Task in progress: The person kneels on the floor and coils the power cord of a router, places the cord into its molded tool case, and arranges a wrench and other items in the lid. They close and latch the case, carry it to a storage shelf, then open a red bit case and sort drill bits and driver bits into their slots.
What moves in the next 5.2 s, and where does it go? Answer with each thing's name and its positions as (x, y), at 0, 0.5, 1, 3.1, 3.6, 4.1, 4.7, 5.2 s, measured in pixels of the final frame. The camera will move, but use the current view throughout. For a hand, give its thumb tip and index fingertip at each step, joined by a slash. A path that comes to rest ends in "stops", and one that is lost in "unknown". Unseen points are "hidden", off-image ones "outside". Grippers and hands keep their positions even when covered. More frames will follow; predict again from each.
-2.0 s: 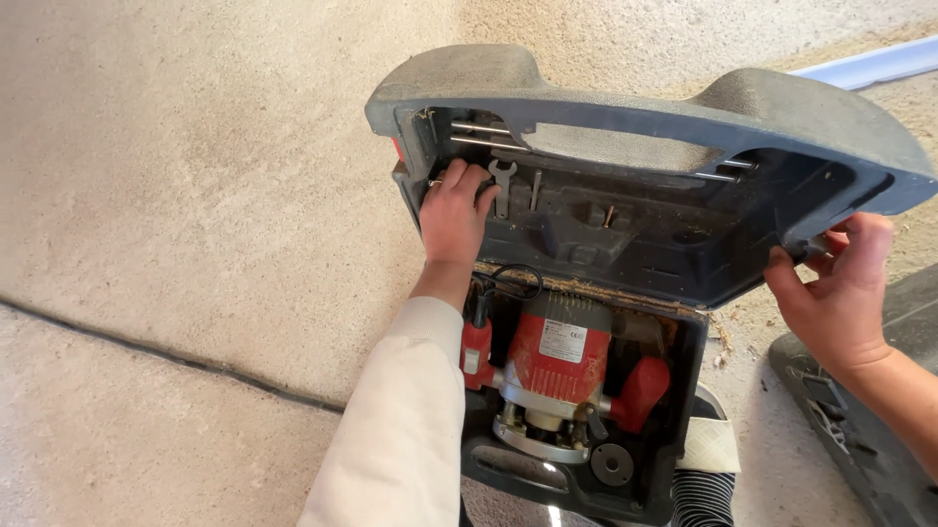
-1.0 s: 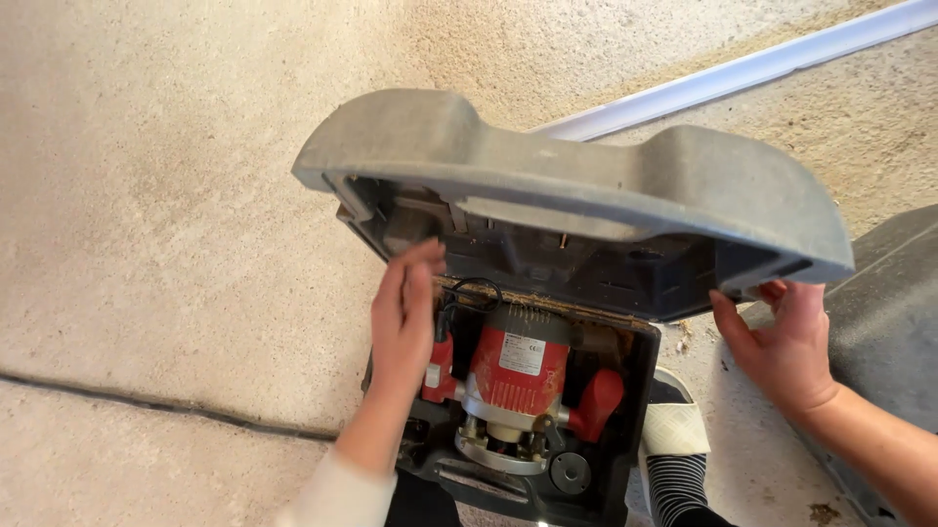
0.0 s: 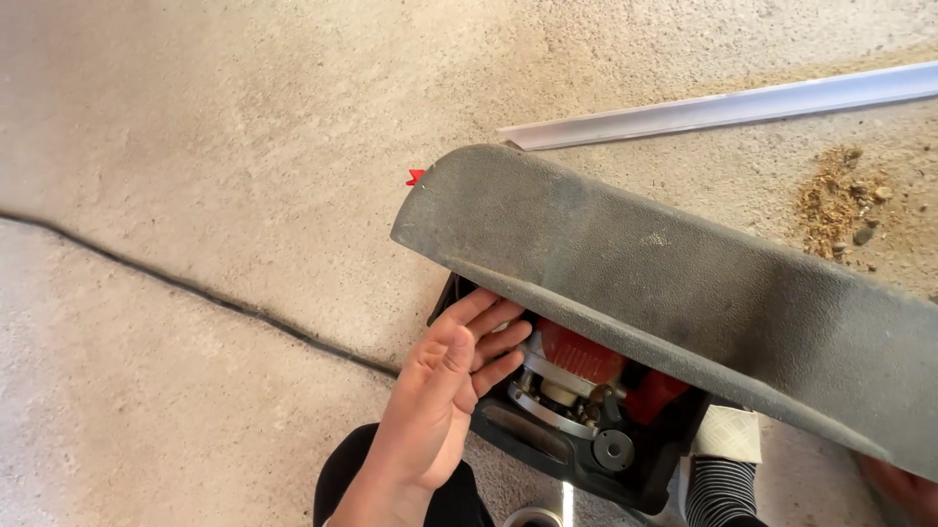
grey Variolux router case: (616, 322) (624, 338) (630, 260) hidden hidden (617, 332) (581, 378) (575, 387)
small flat steel wrench: hidden hidden (538, 230) (499, 367) (498, 371) (498, 371) hidden hidden
left hand: (464, 328)/(497, 291) (471, 339)/(490, 321) (529, 213)/(546, 193) (476, 357)/(476, 371) (531, 311)/(526, 314) (367, 306)/(445, 287) (398, 368)/(419, 373) (393, 381)/(414, 378)

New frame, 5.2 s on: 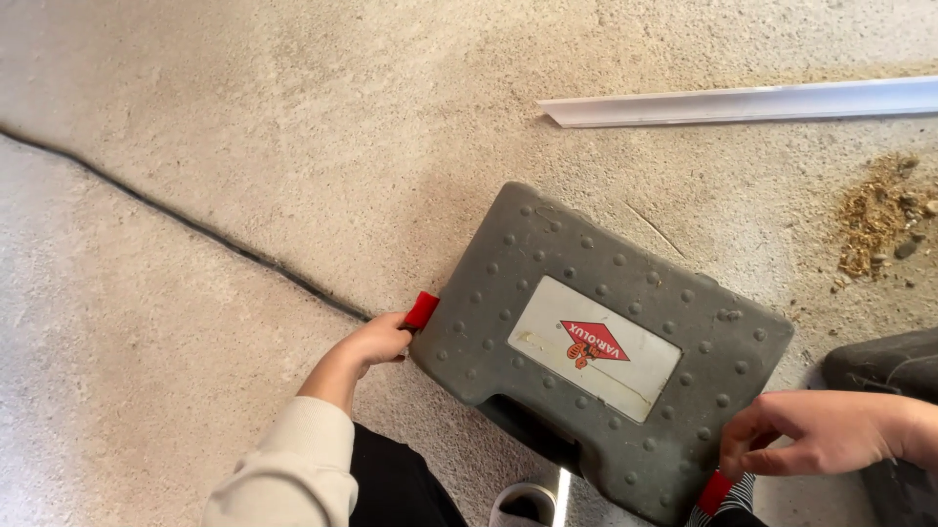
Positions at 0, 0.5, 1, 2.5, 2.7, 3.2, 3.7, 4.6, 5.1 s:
grey Variolux router case: (594, 359) (570, 339) (520, 310) (539, 316) (543, 315) (539, 313) (552, 323) (577, 339) (578, 340)
left hand: (409, 336)/(429, 336) (416, 309)/(421, 300) (420, 295)/(429, 300) (435, 288)/(436, 300) (430, 285)/(434, 285) (431, 299)/(439, 309) (438, 298)/(449, 306) (476, 278)/(471, 237) (481, 291)/(481, 244)
right hand: (740, 463)/(734, 483) (532, 435)/(484, 398) (473, 378)/(436, 348) (473, 390)/(429, 351) (487, 380)/(429, 349) (478, 382)/(430, 351) (465, 381)/(426, 350) (621, 369)/(615, 335) (724, 448)/(699, 437)

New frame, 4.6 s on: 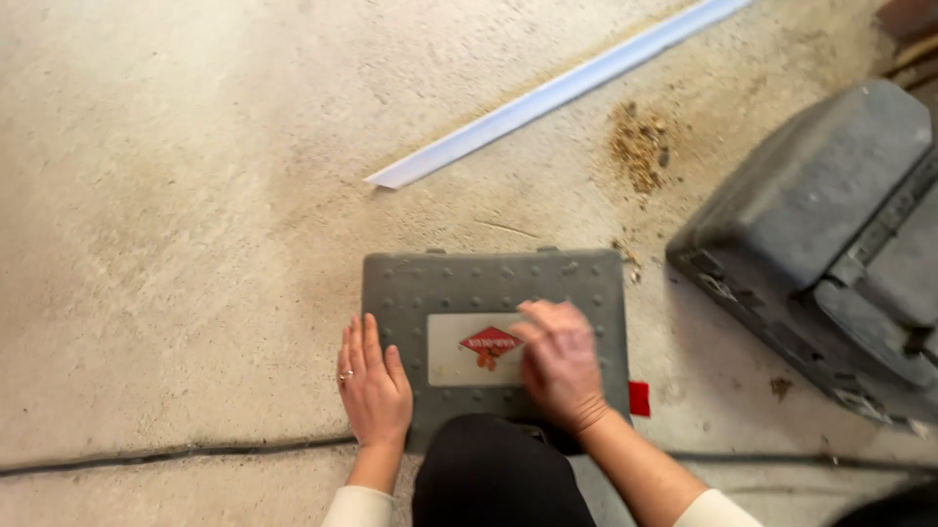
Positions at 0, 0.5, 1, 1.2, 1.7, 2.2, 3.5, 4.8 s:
grey Variolux router case: (495, 348) (501, 349) (517, 349) (520, 344) (520, 340) (499, 340) (507, 316) (502, 316)
left hand: (391, 348)/(369, 317) (402, 356)/(382, 318) (612, 349)/(592, 312) (614, 348)/(594, 310) (612, 343)/(594, 305) (610, 341)/(591, 302) (613, 338)/(589, 302) (598, 341)/(580, 303)
right hand: (534, 351)/(513, 329) (649, 364)/(632, 367) (641, 384)/(622, 390) (641, 388)/(627, 395) (639, 387)/(626, 396) (617, 371)/(597, 373) (585, 335)/(587, 331) (639, 359)/(635, 344)

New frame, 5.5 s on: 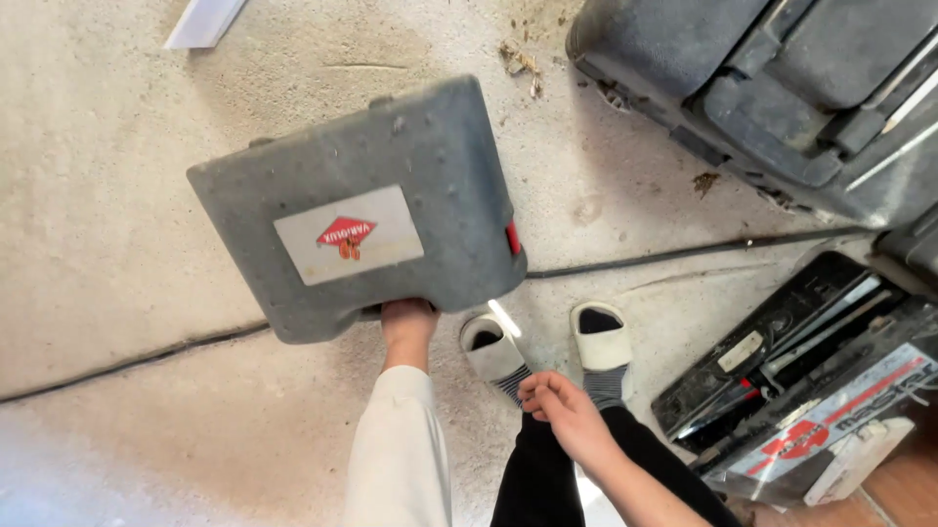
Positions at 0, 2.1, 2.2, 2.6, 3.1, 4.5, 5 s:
grey Variolux router case: (359, 217) hidden hidden hidden outside outside outside

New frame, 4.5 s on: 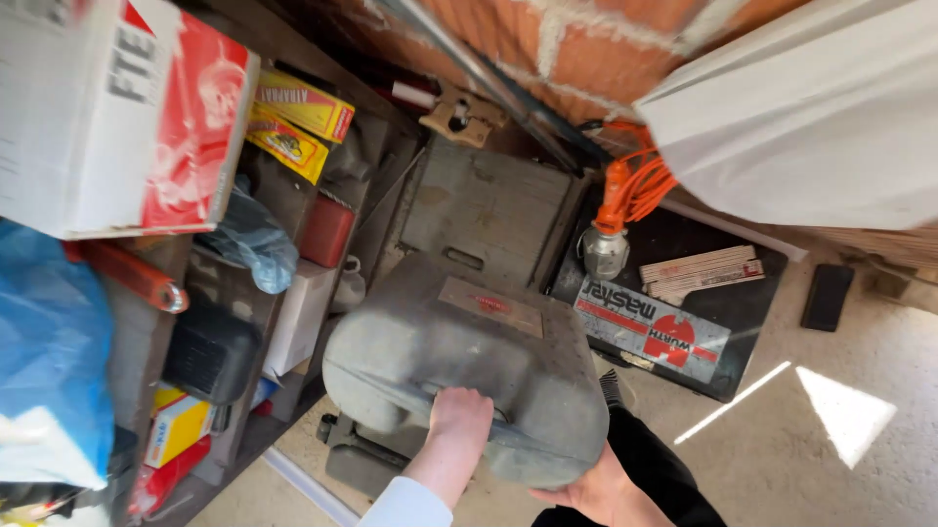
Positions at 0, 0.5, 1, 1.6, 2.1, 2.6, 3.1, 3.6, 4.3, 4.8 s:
grey Variolux router case: (469, 366) (454, 307) (455, 250) (460, 230) (457, 239) (467, 228) (461, 243) (452, 250) (457, 256) (458, 256)
left hand: (469, 429)/(479, 420) (449, 359)/(460, 361) (442, 311)/(455, 311) (445, 293)/(456, 299) (444, 311)/(452, 314) (464, 272)/(472, 280) (455, 311)/(459, 273) (444, 307)/(414, 311) (447, 314)/(415, 316) (448, 316)/(416, 318)
right hand: (583, 414)/(550, 420) (532, 362)/(510, 360) (544, 305)/(519, 301) (553, 286)/(522, 281) (540, 294)/(517, 290) (561, 278)/(534, 275) (559, 312)/(532, 297) (545, 338)/(528, 320) (556, 328)/(525, 318) (557, 317)/(522, 311)

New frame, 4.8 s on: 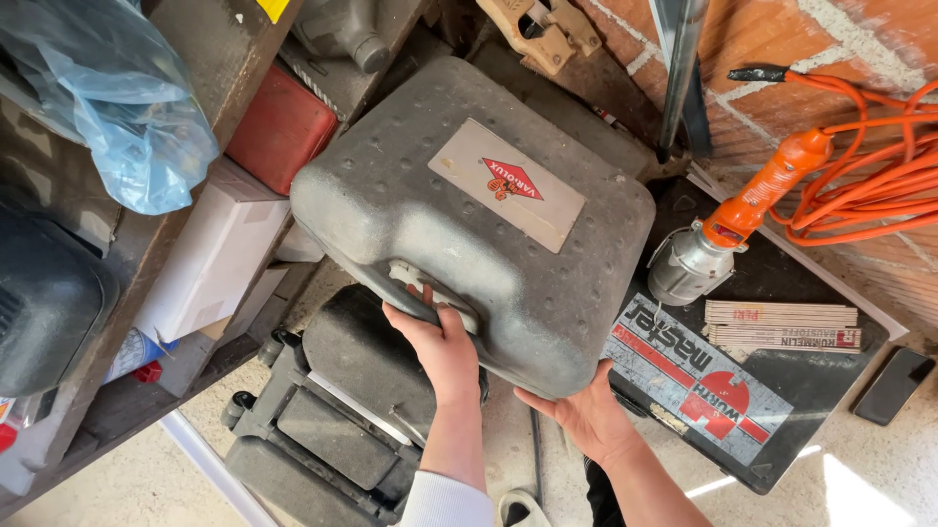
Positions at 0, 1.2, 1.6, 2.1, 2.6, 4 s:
grey Variolux router case: (473, 224) (488, 231) (504, 213) (524, 191) (557, 150) (519, 165)
left hand: (436, 309)/(387, 299) (437, 320)/(390, 289) (447, 295)/(401, 274) (466, 273)/(420, 253) (490, 243)/(444, 230) (284, 511)/(308, 503)
right hand: (611, 357)/(547, 329) (571, 344)/(527, 324) (578, 344)/(553, 315) (576, 328)/(595, 290) (594, 314)/(627, 263) (439, 393)/(459, 351)

